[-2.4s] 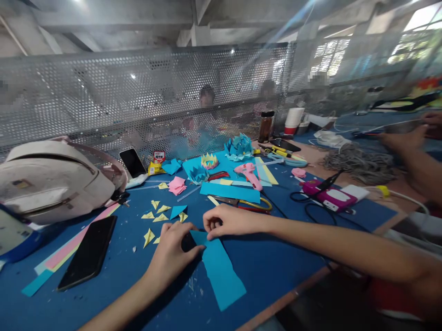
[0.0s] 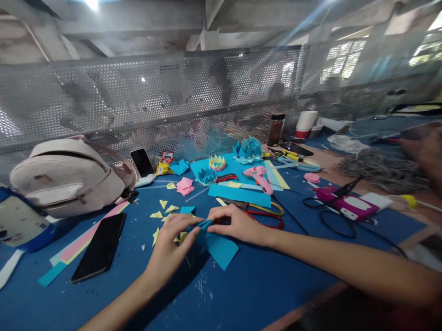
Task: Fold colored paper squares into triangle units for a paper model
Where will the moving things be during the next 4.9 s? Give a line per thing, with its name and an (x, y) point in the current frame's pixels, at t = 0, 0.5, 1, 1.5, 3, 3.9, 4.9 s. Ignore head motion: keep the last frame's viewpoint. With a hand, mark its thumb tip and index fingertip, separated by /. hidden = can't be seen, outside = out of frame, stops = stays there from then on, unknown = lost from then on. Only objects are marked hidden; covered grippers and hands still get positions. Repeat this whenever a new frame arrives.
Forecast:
blue paper sheet: (220, 245) (218, 250) (215, 247) (219, 253) (221, 259) stops
left hand: (198, 227)/(204, 223) (197, 223)/(201, 226) (205, 233)/(212, 228) (207, 235)/(215, 232) (208, 237)/(210, 243) (201, 236)/(204, 250) (202, 240)/(204, 253)
right hand: (204, 230)/(206, 231) (206, 239)/(208, 240) (206, 233)/(215, 224) (207, 229)/(211, 231) (206, 231)/(214, 232) (207, 228)/(215, 230) (208, 238)/(210, 226)

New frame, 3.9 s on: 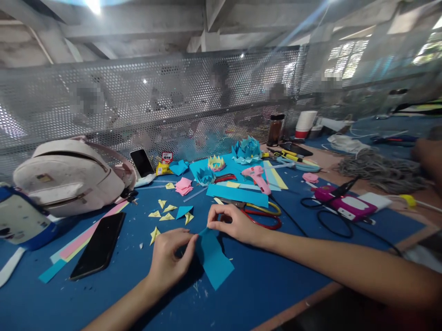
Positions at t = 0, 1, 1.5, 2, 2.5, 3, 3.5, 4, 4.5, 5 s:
blue paper sheet: (215, 258) (216, 255) (218, 252) (219, 250) (219, 255) (219, 255) (218, 254) (215, 243) (217, 237) (216, 233)
left hand: (197, 234)/(199, 248) (198, 238)/(200, 251) (194, 229)/(196, 227) (201, 234)/(200, 232) (205, 239)/(204, 239) (207, 239)/(204, 241) (207, 241)/(199, 244) (200, 236)/(190, 242) (197, 232)/(196, 235) (187, 221)/(186, 228)
right hand: (203, 226)/(211, 228) (203, 236)/(206, 224) (204, 240)/(201, 225) (204, 236)/(206, 230) (205, 243)/(204, 243) (205, 243)/(207, 245) (204, 242)/(207, 244) (204, 241)/(209, 236) (202, 234)/(210, 229) (205, 235)/(213, 229)

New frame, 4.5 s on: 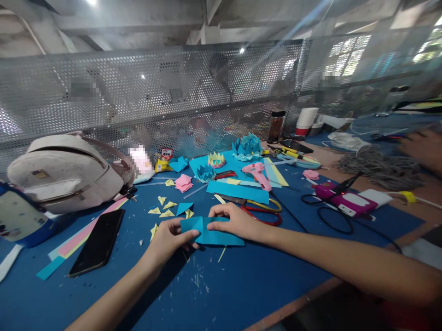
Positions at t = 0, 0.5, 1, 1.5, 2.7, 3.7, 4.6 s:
blue paper sheet: (218, 234) (217, 230) (221, 215) (212, 193) stops
small blue paper piece: hidden hidden (159, 198) (172, 201) (207, 247) (206, 245) (203, 242)
left hand: (198, 229)/(196, 232) (188, 218)/(186, 225) (164, 197)/(160, 208) (178, 205)/(180, 206) (202, 237)/(210, 219) (204, 237)/(206, 215) (216, 247)/(200, 208)
right hand: (203, 231)/(211, 226) (206, 232)/(214, 226) (208, 211)/(221, 211) (218, 192)/(212, 178) (208, 238)/(207, 242) (207, 241)/(205, 240) (205, 242)/(200, 236)

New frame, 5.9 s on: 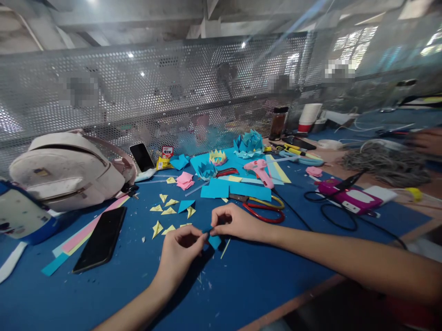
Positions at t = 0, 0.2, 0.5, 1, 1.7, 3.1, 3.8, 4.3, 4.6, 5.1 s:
small blue paper piece: (213, 239) (215, 242) (215, 244) (207, 232) (203, 225) (207, 230) (207, 231) (200, 230) (196, 228) (196, 226)
scissors with red and yellow handles: (252, 203) (252, 203) (252, 203) (252, 203) (252, 203) (252, 203) (253, 205) (252, 201) (257, 194) (249, 185)
left hand: (210, 233)/(205, 243) (213, 236)/(207, 246) (215, 236)/(207, 248) (208, 228)/(202, 240) (205, 224)/(199, 234) (215, 231)/(215, 231) (212, 231)/(212, 240) (208, 226)/(202, 234) (207, 226)/(200, 227) (205, 222)/(202, 232)
right hand: (207, 237)/(215, 231) (208, 238)/(215, 232) (207, 234)/(214, 232) (205, 236)/(218, 238) (206, 224)/(215, 230) (208, 227)/(210, 220) (234, 195)/(234, 197) (270, 208)/(265, 202) (263, 203)/(269, 212) (256, 187)/(254, 200)

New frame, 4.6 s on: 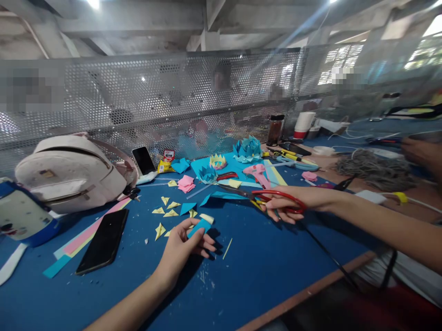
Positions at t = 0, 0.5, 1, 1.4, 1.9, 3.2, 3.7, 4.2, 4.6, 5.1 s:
small blue paper piece: (200, 229) (200, 227) (227, 238) (207, 204) (206, 205) (209, 208) (201, 200) (209, 218) stops
scissors with red and yellow handles: (257, 197) (250, 188) (252, 188) (270, 214) (254, 236) (252, 235) (256, 224) (247, 233) (241, 240) (238, 237)
left hand: (211, 226)/(203, 228) (209, 222)/(205, 232) (238, 234)/(234, 242) (216, 200)/(215, 214) (219, 202)/(211, 221) (224, 207)/(214, 229) (213, 204)/(207, 206) (209, 195)/(199, 220) (208, 193)/(198, 221) (212, 195)/(203, 220)
right hand: (263, 205)/(269, 214) (256, 189)/(255, 202) (257, 192)/(255, 206) (269, 225)/(269, 228) (240, 252)/(259, 251) (232, 245)/(254, 246) (245, 237)/(251, 238) (230, 238)/(248, 246) (222, 251)/(240, 257) (223, 251)/(235, 258)

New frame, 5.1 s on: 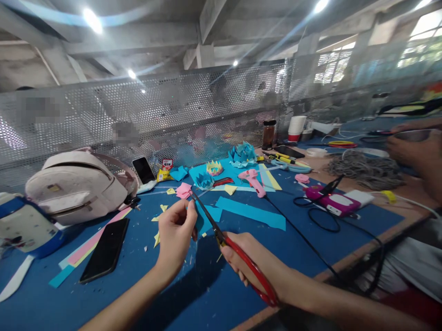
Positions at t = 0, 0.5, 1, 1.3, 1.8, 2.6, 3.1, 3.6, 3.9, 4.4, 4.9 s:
small blue paper piece: (198, 221) (199, 221) (198, 221) (198, 218) (199, 203) (193, 240) (206, 238) (200, 240) (201, 231) (204, 232) (201, 228)
scissors with red and yellow handles: (225, 239) (222, 239) (220, 239) (222, 234) (239, 227) (237, 200) (234, 197) stops
left hand: (198, 201)/(191, 224) (199, 200)/(193, 222) (198, 199)/(192, 222) (197, 198)/(191, 221) (200, 196)/(195, 204) (188, 227)/(191, 240) (202, 229)/(207, 229) (200, 222)/(203, 222) (208, 234)/(204, 219) (206, 230)/(207, 221) (200, 224)/(204, 223)
right hand: (212, 253)/(225, 260) (210, 248)/(222, 263) (212, 240)/(222, 265) (210, 234)/(220, 253) (235, 235)/(239, 245) (237, 201)/(241, 199) (224, 210)/(224, 209) (203, 249)/(206, 229) (205, 240)/(204, 222) (205, 239)/(206, 226) (208, 230)/(204, 230)

